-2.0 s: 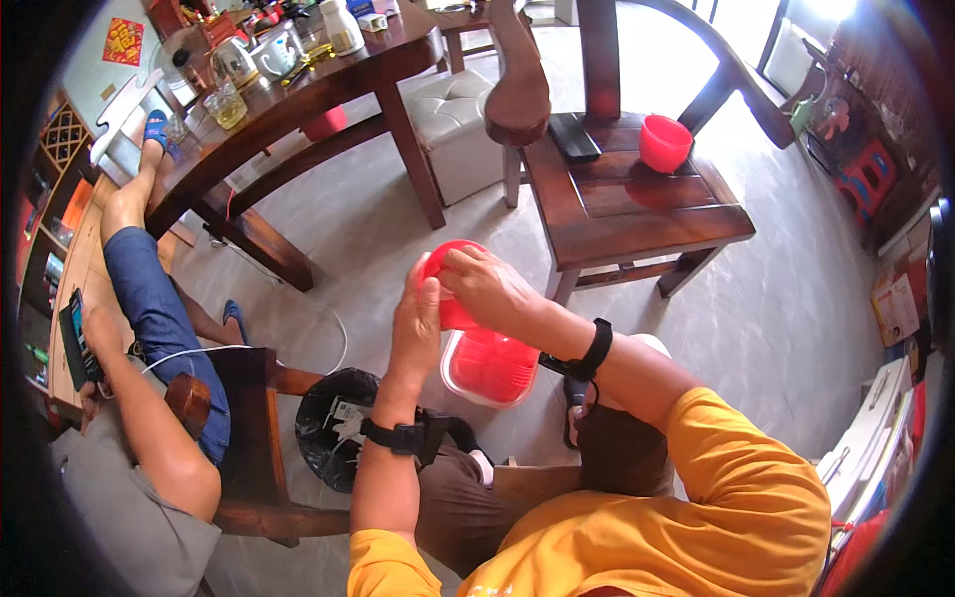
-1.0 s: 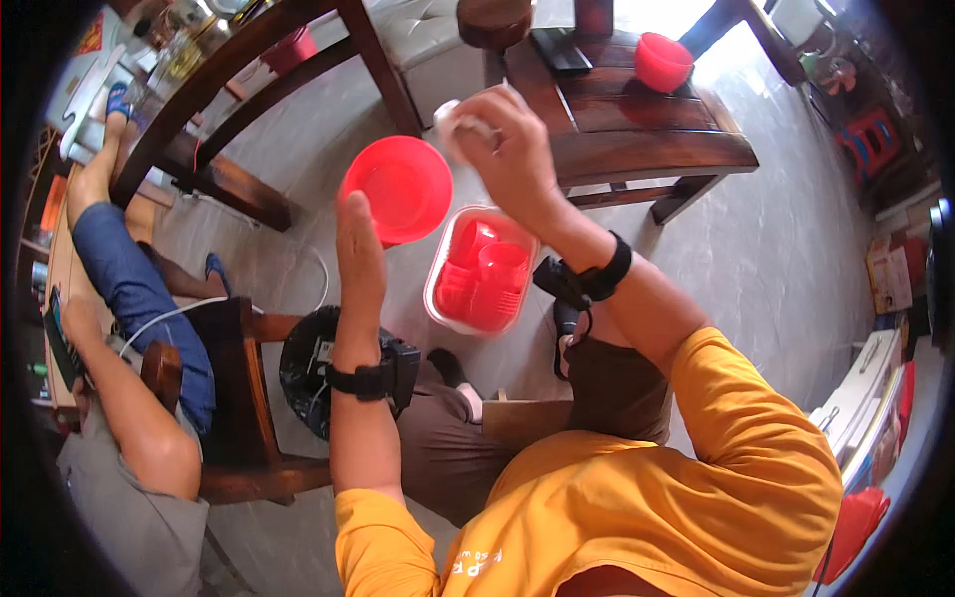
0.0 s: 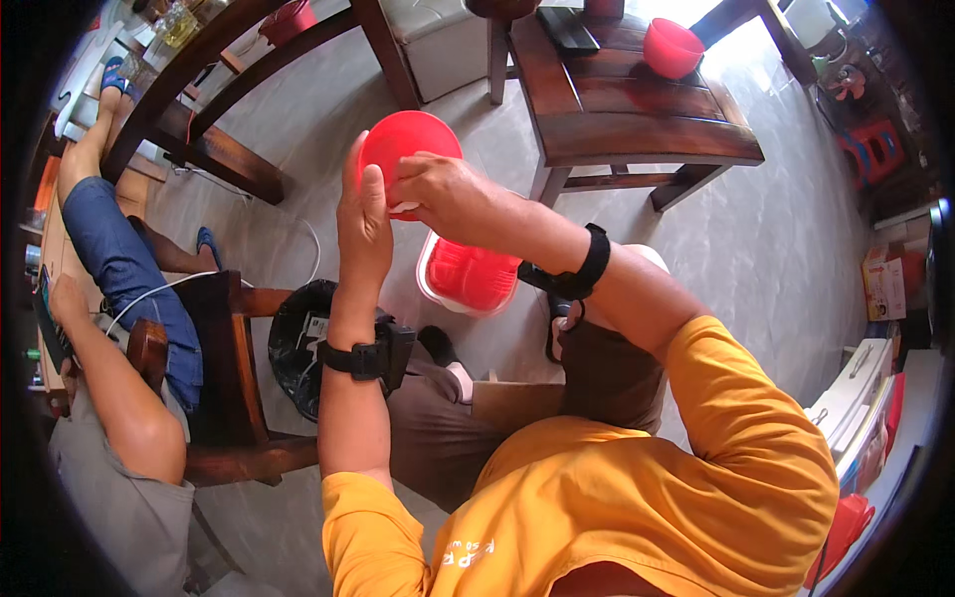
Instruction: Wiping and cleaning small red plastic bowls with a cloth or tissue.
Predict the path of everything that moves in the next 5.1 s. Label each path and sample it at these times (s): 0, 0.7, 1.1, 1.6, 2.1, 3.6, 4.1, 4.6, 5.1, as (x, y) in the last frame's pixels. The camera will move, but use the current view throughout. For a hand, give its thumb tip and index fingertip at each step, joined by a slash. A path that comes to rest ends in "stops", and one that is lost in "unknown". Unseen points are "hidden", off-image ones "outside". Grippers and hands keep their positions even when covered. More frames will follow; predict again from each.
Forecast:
small red plastic bowl: (409, 157) (401, 161) (402, 167) (424, 178) (406, 164) (412, 174) (417, 177) (386, 160) (372, 162)
white tissue: (403, 206) (409, 184) (426, 207) (419, 144) (474, 86) (441, 100) (395, 128) (446, 90) (406, 165)
left hand: (367, 167)/(369, 138) (387, 169)/(366, 130) (376, 168)/(364, 135) (399, 171)/(385, 134) (369, 173)/(362, 141) (424, 198)/(421, 175) (416, 198)/(410, 158) (333, 170)/(357, 139) (343, 172)/(358, 147)
right hand: (409, 203)/(396, 201) (424, 192)/(408, 183) (419, 217)/(410, 207) (424, 144)/(426, 128) (491, 81)/(487, 69) (491, 64)/(460, 74) (419, 114)/(396, 128) (447, 96)/(454, 69) (413, 167)/(410, 148)

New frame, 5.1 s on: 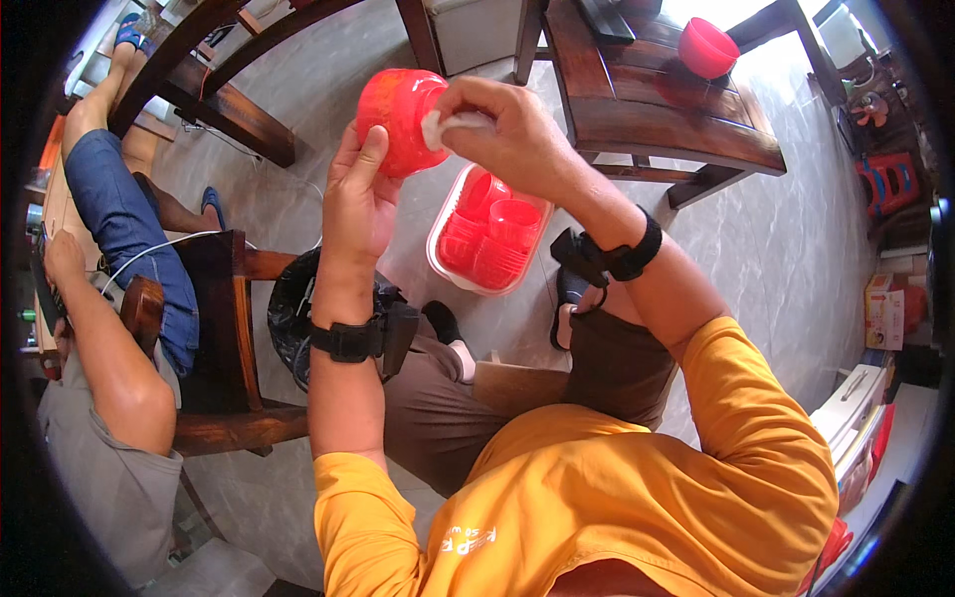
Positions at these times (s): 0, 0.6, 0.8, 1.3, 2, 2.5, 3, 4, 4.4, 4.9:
small red plastic bowl: (403, 121) (364, 109) (337, 119) (436, 193) (441, 204) (415, 282) (419, 296) (413, 258) (431, 267) (466, 285)
white tissue: (440, 127) (452, 112) (476, 78) (404, 128) hidden hidden hidden hidden hidden hidden
left hand: (371, 127)/(388, 104) (331, 124)/(339, 97) (352, 155)/(343, 122) (458, 205)/(447, 154) (466, 217)/(454, 164) (461, 205)/(465, 156) (448, 201)/(455, 147) (453, 201)/(432, 141) (450, 200)/(436, 159) (460, 201)/(479, 131)
right hand: (448, 129)/(447, 110) (471, 115)/(467, 99) (486, 88)/(485, 69) (432, 138)/(407, 115) (452, 112)/(433, 124) (419, 147)/(414, 135) (421, 153)/(405, 134) (435, 125)/(426, 107) (442, 169)/(432, 166) (451, 156)/(448, 158)

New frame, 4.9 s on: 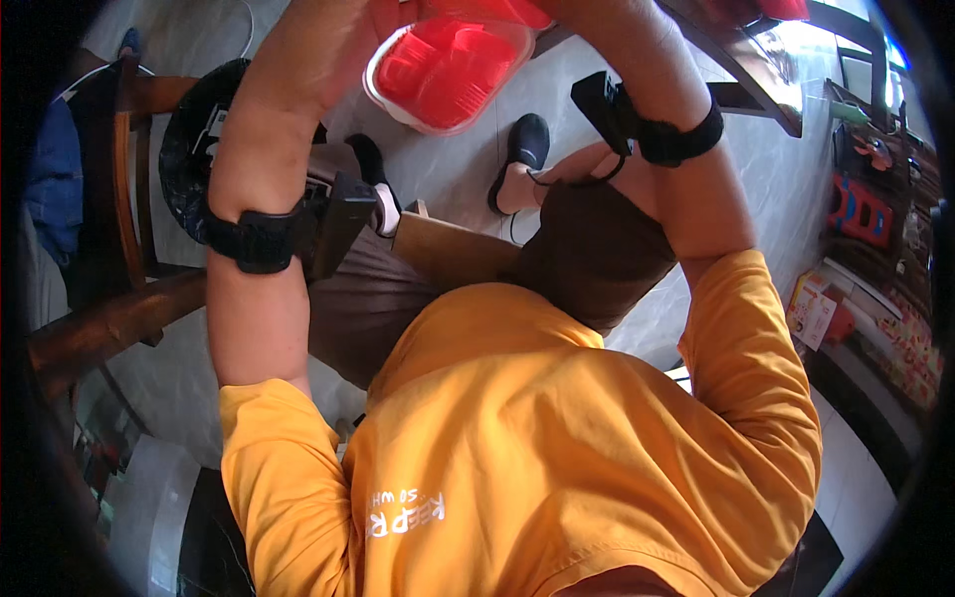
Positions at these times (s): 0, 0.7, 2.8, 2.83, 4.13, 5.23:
small red plastic bowl: (485, 9) outside outside stops
small red plastic bowl: hidden hidden (475, 58) (475, 58) outside outside
right hand: outside outside (499, 22)/(496, 21) (501, 31)/(501, 31) outside outside

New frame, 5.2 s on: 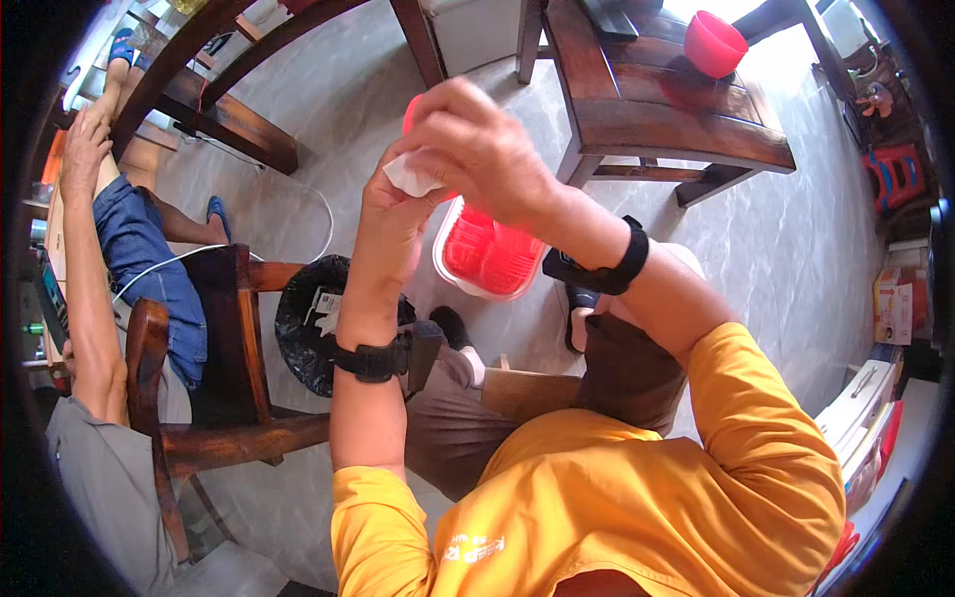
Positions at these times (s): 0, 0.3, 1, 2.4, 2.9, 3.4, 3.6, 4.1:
white tissue: (410, 173) (433, 112) (425, 121) (420, 113) (386, 232) (503, 92) (439, 134) (427, 155)
small red plastic bowl: (425, 134) (455, 163) (461, 176) (429, 157) (401, 160) (385, 157) (401, 156) (433, 170)
left hand: (449, 182)/(431, 137) (467, 203)/(452, 158) (484, 214)/(475, 160) (361, 164)/(435, 142) (331, 170)/(405, 145) (332, 186)/(356, 130) (361, 188)/(354, 123) (417, 196)/(388, 127)
right hand: (418, 163)/(414, 146) (440, 116)/(421, 100) (443, 113)/(431, 114) (435, 127)/(430, 106) (415, 228)/(400, 211) (496, 68)/(502, 59) (448, 119)/(444, 109) (418, 152)/(414, 138)

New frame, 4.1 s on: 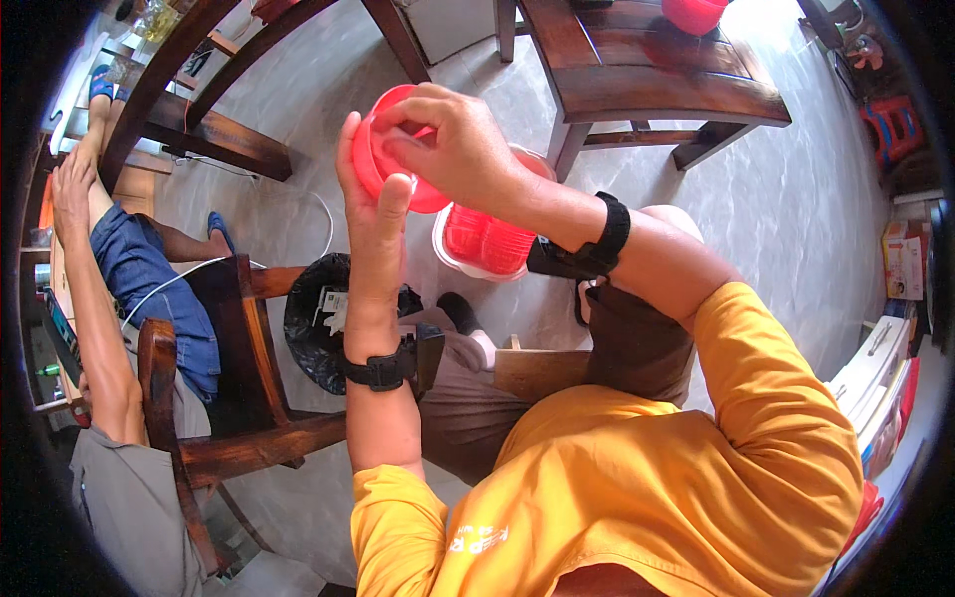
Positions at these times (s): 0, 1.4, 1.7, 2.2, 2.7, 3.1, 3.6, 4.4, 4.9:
white tissue: (403, 139) (373, 134) (392, 143) (374, 163) (413, 201) (363, 147) (405, 167) stops
small red plastic bowl: (406, 152) (408, 157) (401, 160) (400, 158) (397, 156) (402, 159) (415, 161) (418, 168) (416, 171)
left hand: (392, 179)/(361, 117) (355, 180)/(368, 127) (356, 178)/(357, 125) (339, 183)/(370, 131) (318, 178)/(381, 136) (330, 176)/(380, 127) (339, 173)/(405, 130) (366, 165)/(381, 131) (377, 169)/(380, 130)
right hand: (394, 138)/(388, 124) (407, 157)/(382, 142) (439, 175)/(415, 167) (395, 195)/(383, 186) (428, 203)/(406, 202) (409, 187)/(373, 166) (390, 180)/(381, 167) (462, 163)/(444, 157) (454, 182)/(440, 167)

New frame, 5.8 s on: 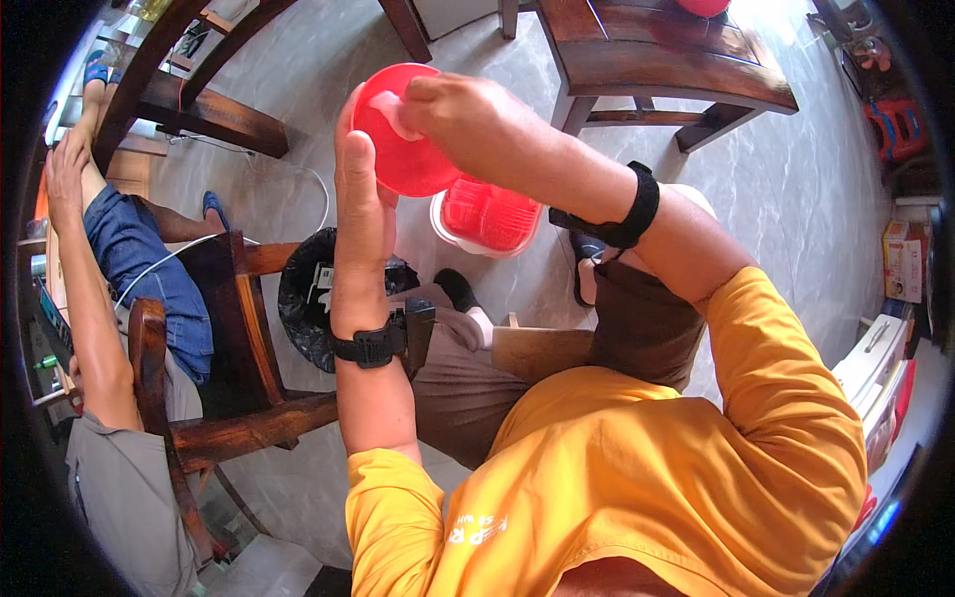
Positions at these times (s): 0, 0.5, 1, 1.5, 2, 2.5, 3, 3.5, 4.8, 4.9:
white tissue: (392, 112) (407, 157) (418, 159) (411, 165) (405, 170) (394, 176) (477, 35) (432, 58) (392, 62) (398, 51)
small red plastic bowl: (407, 130) (404, 133) (423, 130) (419, 132) (420, 132) (420, 131) (378, 124) (422, 120) (440, 119) (445, 116)
left hand: (342, 135)/(376, 99) (344, 134)/(376, 105) (359, 135)/(390, 95) (343, 136)/(395, 100) unknown
right hand: (434, 134)/(403, 113) (436, 171)/(409, 163) (391, 162)/(385, 142) (404, 140)/(388, 129) (415, 168)/(401, 157) (407, 162)/(394, 154) (454, 26)/(447, 4) (447, 56)/(417, 47) (401, 79)/(387, 57) (406, 62)/(395, 48)

